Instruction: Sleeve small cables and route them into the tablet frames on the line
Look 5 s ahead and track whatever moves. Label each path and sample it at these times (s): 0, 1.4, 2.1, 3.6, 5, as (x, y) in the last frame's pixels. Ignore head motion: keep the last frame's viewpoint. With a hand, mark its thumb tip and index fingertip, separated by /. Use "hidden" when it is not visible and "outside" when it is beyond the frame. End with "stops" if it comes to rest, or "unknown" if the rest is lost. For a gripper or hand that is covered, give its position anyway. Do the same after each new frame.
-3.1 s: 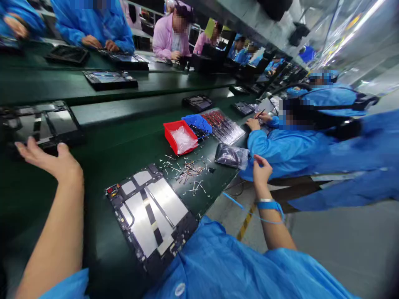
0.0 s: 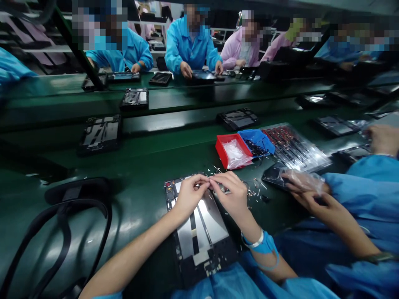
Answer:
small thin black cable: (209, 180) (208, 179) (208, 172) (175, 221) (176, 208)
left hand: (212, 183)/(212, 184) (206, 182)/(213, 180) (209, 182)/(208, 183) (161, 245)/(174, 228) (179, 243)/(181, 222)
right hand: (212, 180)/(207, 182) (209, 177)/(207, 179) (207, 187)/(205, 185) (178, 217)/(179, 218) (177, 204)/(177, 206)

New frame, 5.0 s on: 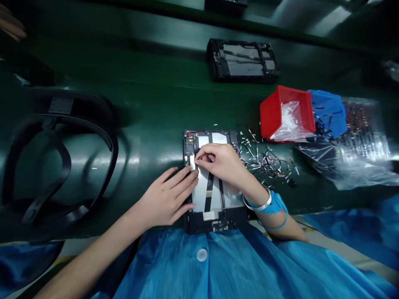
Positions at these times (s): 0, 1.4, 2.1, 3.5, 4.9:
open black tablet frame: (214, 181) (157, 61) outside stops
open black tablet frame: (243, 61) (243, 61) (234, 46) (205, 174) (207, 179)
left hand: (195, 202)/(198, 181) (137, 59)/(124, 47) (198, 39)/(187, 45) (200, 123)/(200, 124) (267, 162)/(261, 153)
right hand: (197, 161)/(197, 162) (252, 180)/(251, 166) (252, 189)/(242, 191) (252, 129)/(245, 125) (261, 142)/(251, 143)

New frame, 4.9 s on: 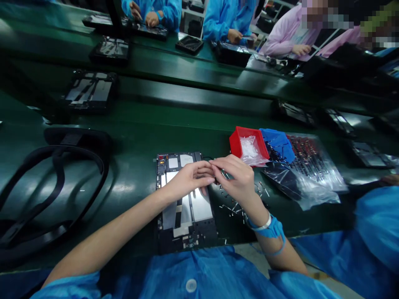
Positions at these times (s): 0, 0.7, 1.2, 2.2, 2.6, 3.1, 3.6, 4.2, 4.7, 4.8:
small thin black cable: (209, 160) (212, 168) (206, 158) (189, 177) (161, 191) (164, 194) (163, 193) (164, 190) (165, 183) (165, 183)
left hand: (218, 180)/(217, 174) (209, 174)/(216, 172) (206, 172)/(209, 158) (157, 176)/(162, 155) (136, 213)/(143, 198) (144, 218)/(152, 202) (147, 216)/(157, 201) (158, 218)/(163, 199) (162, 219)/(167, 198) (163, 219)/(167, 198)
right hand: (214, 166)/(207, 166) (216, 167)/(208, 169) (209, 172)/(203, 171) (189, 175)/(186, 178) (168, 191)/(170, 192) (166, 183)/(168, 181) (166, 181)/(166, 182) (168, 180)/(169, 181) stops

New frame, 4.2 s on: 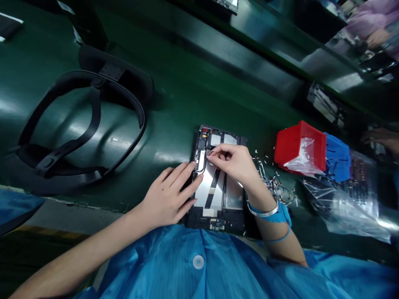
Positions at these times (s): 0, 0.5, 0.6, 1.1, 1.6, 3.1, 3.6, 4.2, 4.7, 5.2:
open black tablet frame: (218, 180) (218, 180) (218, 180) (218, 180) (218, 180) (189, 52) (160, 26) stops
open black tablet frame: (325, 104) (325, 104) (325, 104) (325, 104) (325, 104) (325, 104) (325, 104) (365, 83) (302, 122) (224, 173)
small thin black cable: (203, 167) (205, 160) (206, 160) (206, 160) (206, 159) hidden hidden hidden hidden hidden
small thin black cable: hidden hidden hidden hidden hidden hidden hidden (265, 160) (282, 173) (277, 191)
left hand: (195, 195)/(201, 176) (199, 197)/(204, 176) (200, 198)/(204, 176) (197, 195)/(205, 176) (202, 194)/(206, 173) (203, 74)/(206, 58) (260, 74)/(257, 56) (296, 72)/(290, 74) (258, 145)/(259, 140) (250, 250)/(244, 235)
right hand: (208, 157)/(209, 159) (209, 157)/(208, 159) (209, 157)/(208, 159) (210, 156)/(210, 159) (208, 157)/(209, 159) (276, 218)/(276, 220) (291, 188)/(287, 188) (271, 166)/(265, 165) (289, 174)/(280, 175) (287, 191)/(287, 180)

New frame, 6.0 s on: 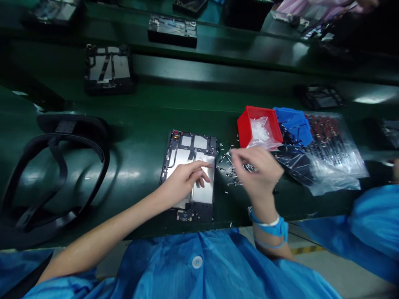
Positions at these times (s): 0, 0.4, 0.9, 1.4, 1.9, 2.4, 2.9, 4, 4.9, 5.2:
open black tablet frame: (189, 174) (189, 174) (189, 174) (189, 174) (193, 183) stops
small thin black cable: (223, 158) (200, 163) (209, 165) (208, 161) (197, 176) (169, 178) (167, 180) (171, 177) (172, 172) (172, 166)
left hand: (204, 171)/(212, 170) (202, 165)/(206, 170) (201, 169)/(208, 172) (206, 166)/(209, 165) (173, 146)/(176, 137) (150, 197)/(156, 185) (156, 202)/(164, 187) (161, 200)/(169, 186) (166, 204)/(173, 184) (171, 198)/(176, 181)
right hand: (238, 150)/(232, 150) (208, 165)/(200, 164) (221, 157)/(215, 160) (214, 160)/(206, 159) (194, 171)/(192, 160) (166, 171)/(167, 159) (169, 172)/(168, 163) (172, 166)/(174, 167) (174, 165)/(174, 166) (175, 162)/(173, 160)

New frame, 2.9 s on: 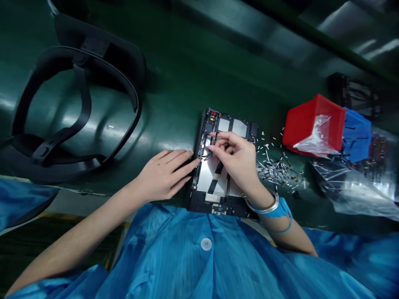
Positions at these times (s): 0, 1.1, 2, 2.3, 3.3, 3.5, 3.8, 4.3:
open black tablet frame: (223, 164) (223, 164) (223, 164) (223, 164) (259, 93) (247, 33) (236, 6) outside
small thin black cable: (205, 155) (208, 153) (211, 147) (214, 141) hidden hidden hidden hidden
left hand: (188, 175)/(199, 162) (192, 174)/(204, 162) (203, 181)/(209, 161) (209, 176)/(214, 159) (218, 117)/(210, 77) (222, 42)/(210, 15) (206, 28)/(192, 0) (261, 130)/(271, 122)
right hand: (209, 146)/(209, 136) (214, 141)/(214, 142) (213, 140)/(213, 142) (217, 137)/(214, 134) (277, 160)/(267, 152) (283, 152)/(274, 151) (282, 145)/(270, 143) (287, 141)/(277, 143)

